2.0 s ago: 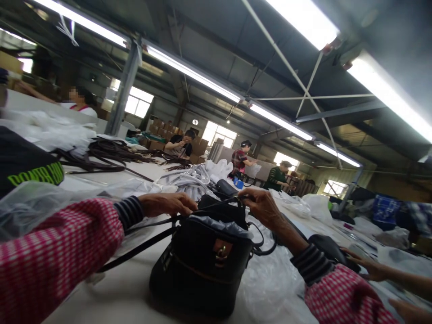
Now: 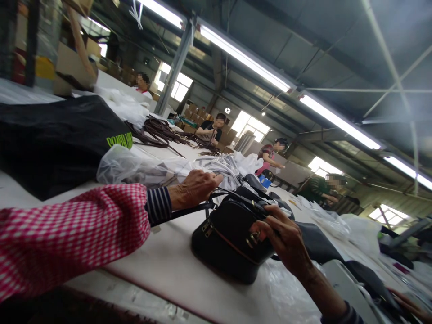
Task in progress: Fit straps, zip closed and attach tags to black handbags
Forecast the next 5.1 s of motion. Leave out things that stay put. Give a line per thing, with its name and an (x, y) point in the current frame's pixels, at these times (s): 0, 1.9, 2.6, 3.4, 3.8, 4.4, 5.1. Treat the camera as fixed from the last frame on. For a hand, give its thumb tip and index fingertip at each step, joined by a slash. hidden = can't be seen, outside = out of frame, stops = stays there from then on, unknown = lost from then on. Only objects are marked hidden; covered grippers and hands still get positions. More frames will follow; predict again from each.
black handbag with gold lock: (233, 238) (237, 243) (235, 242) (242, 243) (246, 243) (241, 241) (246, 244)
black shoulder strap: (199, 205) (211, 171) (198, 150) (209, 168) (231, 173) (255, 205) (303, 234)
left hand: (212, 187)/(216, 189) (209, 140)/(197, 160) (188, 118)/(181, 142) (204, 144)/(202, 145) (221, 163)/(216, 160) (249, 220)/(252, 211) (304, 222)/(289, 220)
right hand: (262, 223)/(264, 237) (265, 224)/(267, 238) (262, 223)/(268, 239) (272, 214)/(275, 223) (286, 212)/(286, 212) (268, 211)/(263, 208) (295, 219)/(292, 217)

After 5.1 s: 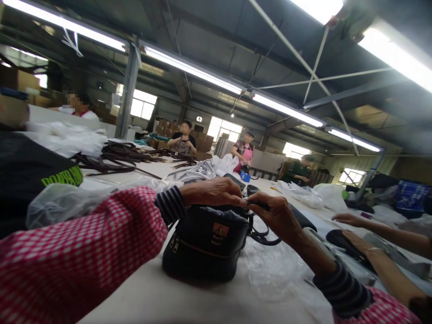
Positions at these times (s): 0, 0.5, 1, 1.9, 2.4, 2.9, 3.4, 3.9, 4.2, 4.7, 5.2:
black handbag with gold lock: (206, 243) (213, 241) (212, 237) (208, 242) (207, 243) (209, 243) (218, 248) (217, 249) (216, 247) (215, 248) (220, 246)
black shoulder strap: (253, 216) (266, 228) (270, 226) (267, 254) (263, 255) (272, 255) (271, 254) (271, 248) (282, 258) (293, 255) (274, 237)
left hand: (247, 205)/(241, 207) (257, 212)/(245, 214) (249, 209)/(242, 212) (245, 201)/(237, 205) (225, 215)/(220, 213) (227, 214)/(225, 212) (260, 217)/(256, 215) (254, 220)/(253, 218) (254, 221)/(252, 219) (253, 223)/(251, 218) (251, 220)/(248, 212)
right hand: (247, 205)/(246, 204) (253, 206)/(251, 207) (261, 207)/(260, 209) (236, 210)/(235, 205) (244, 207)/(247, 207) (255, 215)/(252, 213) (256, 215)/(253, 211) (269, 218)/(267, 222) (301, 227)/(297, 228) unknown

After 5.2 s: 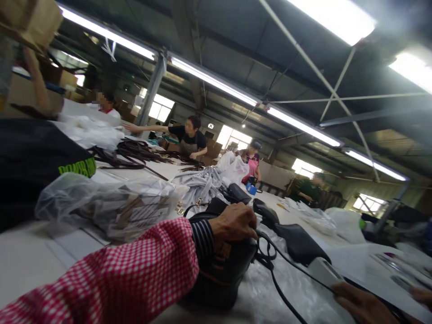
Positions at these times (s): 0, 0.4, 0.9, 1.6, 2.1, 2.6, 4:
black handbag with gold lock: (221, 265) (221, 269) (210, 260) (207, 256) stops
black shoulder strap: (283, 265) (288, 295) (277, 279) (270, 272) (279, 287) (284, 287) (281, 276)
left hand: (259, 241)/(256, 231) (259, 239)/(255, 235) (190, 214)/(195, 209) (192, 222)/(199, 213) (204, 210)/(197, 211) (225, 218)/(215, 217) (207, 212)/(206, 210)
right hand: (326, 288)/(322, 280) (261, 235)/(257, 228) (262, 235)/(252, 231) (248, 232)/(247, 232) (244, 230)/(245, 226) (239, 230)/(242, 224) (248, 213)/(250, 217)

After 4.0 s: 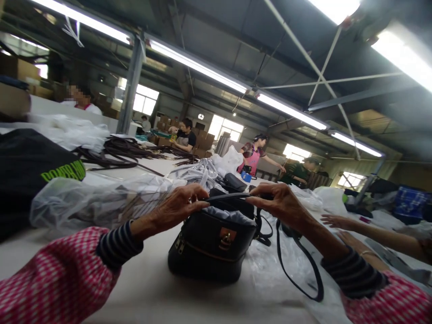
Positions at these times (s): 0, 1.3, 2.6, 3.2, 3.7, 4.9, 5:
black handbag with gold lock: (213, 243) (222, 245) (217, 246) (217, 244) (217, 242) stops
black shoulder strap: (278, 248) (279, 267) (279, 262) (278, 268) (278, 262) (272, 244) (271, 245)
left hand: (209, 202)/(207, 201) (200, 208)/(197, 204) (238, 200)/(234, 206) (225, 198)/(226, 203) (224, 202)/(224, 197) (188, 215)/(197, 203) (187, 213)/(197, 207)
right hand: (247, 199)/(248, 201) (264, 222)/(253, 214) (245, 207)/(240, 204) (245, 208)/(241, 209) (250, 201)/(246, 205) (245, 188)/(243, 192) (245, 188)/(243, 192)

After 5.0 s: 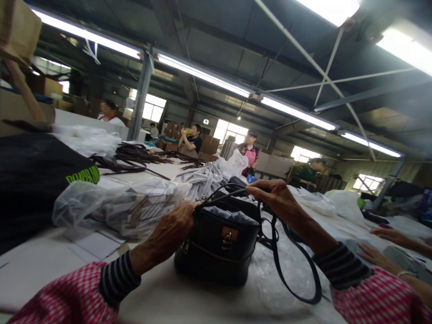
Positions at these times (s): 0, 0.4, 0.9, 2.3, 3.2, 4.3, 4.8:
black handbag with gold lock: (217, 243) (216, 242) (216, 246) (221, 249) (217, 248) (219, 246) (224, 236)
black shoulder strap: (275, 248) (279, 248) (281, 256) (276, 269) (290, 273) (247, 215) (243, 205)
left hand: (191, 215)/(201, 209) (190, 215)/(188, 222) (195, 217)/(195, 216) (273, 219)/(263, 218) (269, 214)/(256, 217) (208, 205)/(208, 206) (205, 208)/(208, 209)
right hand: (247, 190)/(246, 194) (249, 189)/(252, 197) (265, 204)/(260, 205) (276, 220)/(270, 211) (264, 216)/(259, 206) (264, 223)/(256, 217) (266, 214)/(263, 206)

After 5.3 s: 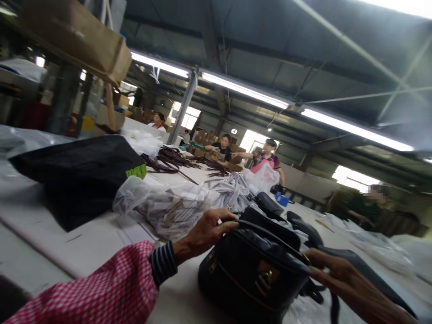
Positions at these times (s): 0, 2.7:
black handbag with gold lock: (251, 274) (258, 267)
black shoulder strap: (283, 245) outside
left hand: (240, 223)/(242, 226) outside
right hand: (307, 261)/(295, 257) outside

